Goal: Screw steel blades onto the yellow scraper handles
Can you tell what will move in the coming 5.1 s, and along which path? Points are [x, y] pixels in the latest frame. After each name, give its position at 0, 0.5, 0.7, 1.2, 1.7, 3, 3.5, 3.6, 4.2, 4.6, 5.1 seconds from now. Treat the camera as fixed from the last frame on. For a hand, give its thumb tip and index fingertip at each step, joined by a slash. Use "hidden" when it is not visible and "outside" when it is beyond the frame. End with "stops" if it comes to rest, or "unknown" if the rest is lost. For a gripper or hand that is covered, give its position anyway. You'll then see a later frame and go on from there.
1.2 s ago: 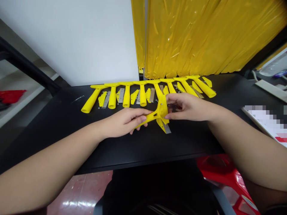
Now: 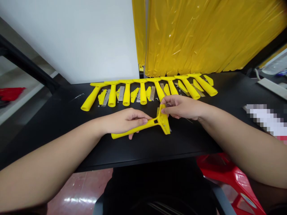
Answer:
yellow scraper handle: [143, 126] [144, 127] [144, 127] [144, 127] [144, 127] [143, 123] [149, 118] [157, 109] [170, 87] [171, 89] [172, 88]
steel blade: [168, 127] [168, 127] [168, 127] [168, 127] [168, 127] [168, 127] [168, 127] [168, 127] [138, 123] [125, 122] [63, 116]
yellow clamp plate: [162, 122] [162, 122] [162, 122] [162, 122] [162, 122] [162, 122] [162, 122] [162, 122] [142, 134] [132, 140] [71, 127]
small screwdriver: [187, 119] [188, 120] [189, 121] [189, 121] [189, 121] hidden [189, 115] [193, 109] [199, 99] stops
left hand: [151, 121]/[153, 123] [151, 123]/[155, 125] [151, 123]/[154, 126] [151, 124]/[154, 126] [151, 124]/[154, 126] [150, 117]/[153, 120] [150, 106]/[154, 108] [151, 108]/[154, 109] [174, 130]/[172, 114] [131, 145]/[143, 127] [74, 132]/[85, 117]
right hand: [160, 115]/[162, 111] [162, 116]/[161, 115] [163, 116]/[162, 115] [161, 116]/[162, 114] [162, 117]/[162, 114] [162, 120]/[159, 106] [160, 102]/[167, 101] [169, 90]/[174, 91] [185, 72]/[189, 75] [184, 75]/[188, 77] [185, 75]/[189, 77]

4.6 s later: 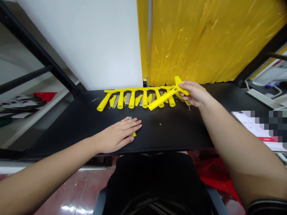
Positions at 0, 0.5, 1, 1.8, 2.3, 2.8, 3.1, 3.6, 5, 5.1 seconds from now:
yellow scraper handle: [167, 96] [168, 95] [168, 97] [170, 98] [171, 99] [170, 99] [170, 99] [171, 99] [172, 97] [174, 96]
steel blade: [130, 119] [85, 114] [92, 107] [94, 107] [98, 104] [97, 106] [98, 105] stops
yellow clamp plate: [134, 134] [89, 123] [94, 111] [93, 109] [96, 106] [94, 104] [95, 104] [98, 100] stops
small screwdriver: [188, 105] [188, 104] [189, 105] [190, 103] [190, 104] [190, 104] [190, 104] [191, 104] [193, 101] [194, 101]
left hand: [133, 139]/[143, 125] [90, 126]/[99, 116] [93, 111]/[98, 103] [98, 118]/[88, 109] [102, 110]/[95, 102] [96, 113]/[89, 104] [95, 112]/[94, 108] [97, 108]/[97, 105] [105, 103]/[105, 100] [125, 111]/[127, 109]
right hand: [176, 86]/[180, 87] [177, 85]/[182, 87] [177, 87]/[181, 88] [179, 87]/[182, 88] [178, 88]/[181, 88] [179, 87]/[182, 88] [178, 87]/[182, 88] [179, 87]/[182, 88] [183, 84]/[186, 85] [184, 83]/[187, 84]

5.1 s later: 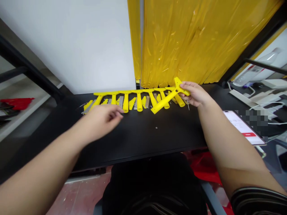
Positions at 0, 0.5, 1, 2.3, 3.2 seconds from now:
yellow scraper handle: [168, 99] [170, 98] [170, 97] [164, 107] [67, 98]
small screwdriver: [188, 104] [188, 105] [187, 104] [182, 108] [178, 104]
left hand: [119, 117]/[122, 114] [154, 127]/[154, 131] [152, 131]/[154, 135] [99, 102]/[100, 100] [72, 105]/[69, 101]
right hand: [178, 87]/[180, 88] [178, 88]/[181, 88] [178, 87]/[181, 88] [171, 93]/[176, 92] [164, 90]/[166, 91]

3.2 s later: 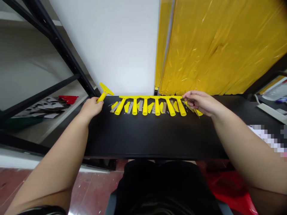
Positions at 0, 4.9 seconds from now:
yellow scraper handle: [102, 97] [123, 107]
left hand: [105, 103]/[102, 100] [124, 111]/[125, 103]

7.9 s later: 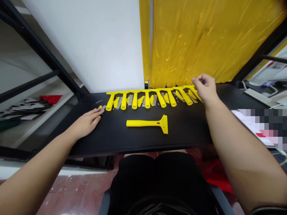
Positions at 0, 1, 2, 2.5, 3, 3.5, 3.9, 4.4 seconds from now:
yellow scraper handle: [148, 123] [157, 126] [153, 127] stops
steel blade: [103, 109] [126, 118] [146, 115] [148, 116] [154, 114] [158, 118] [158, 115] [161, 109]
yellow clamp plate: [100, 107] [125, 115] [146, 109] stops
small screwdriver: hidden hidden [174, 103] [172, 112] [178, 111] stops
left hand: [101, 117]/[105, 111] [118, 126]/[126, 123] [140, 105]/[144, 106] [144, 117]/[144, 116] [147, 115]/[147, 116] [149, 116]/[154, 119] [150, 115]/[155, 118] [156, 128]/[156, 124]
right hand: [190, 77]/[196, 84] [163, 129]/[163, 126] [170, 110]/[170, 112] [173, 116]/[170, 116] [165, 110]/[164, 110] [157, 115]/[153, 110] [158, 117]/[156, 114] [160, 111]/[162, 108]

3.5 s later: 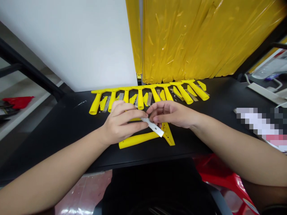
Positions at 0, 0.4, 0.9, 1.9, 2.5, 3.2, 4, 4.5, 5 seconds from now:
yellow scraper handle: [147, 137] [147, 137] [148, 136] [141, 118] [142, 120] [131, 136] [120, 127] [123, 130] [126, 133]
steel blade: [153, 127] [152, 123] [156, 116] [162, 112] [162, 111] [156, 117] [136, 100] [140, 106] [146, 111]
yellow clamp plate: [135, 119] [135, 119] [135, 119] [135, 119] [135, 119] [135, 119] [135, 119] [148, 121] [155, 105]
left hand: [142, 123]/[148, 127] [142, 121]/[149, 126] [151, 139]/[151, 133] [139, 123]/[142, 115] [140, 124]/[145, 117] [148, 126]/[151, 113] [132, 106]/[133, 103] [137, 111]/[138, 111] [142, 117]/[144, 115]
right hand: [152, 123]/[147, 115] [152, 126]/[151, 120] [155, 118]/[158, 113] [159, 114]/[164, 109] [157, 114]/[160, 111] [152, 121]/[154, 115] [146, 126]/[140, 120] [156, 124]/[155, 121] [158, 110]/[159, 105]

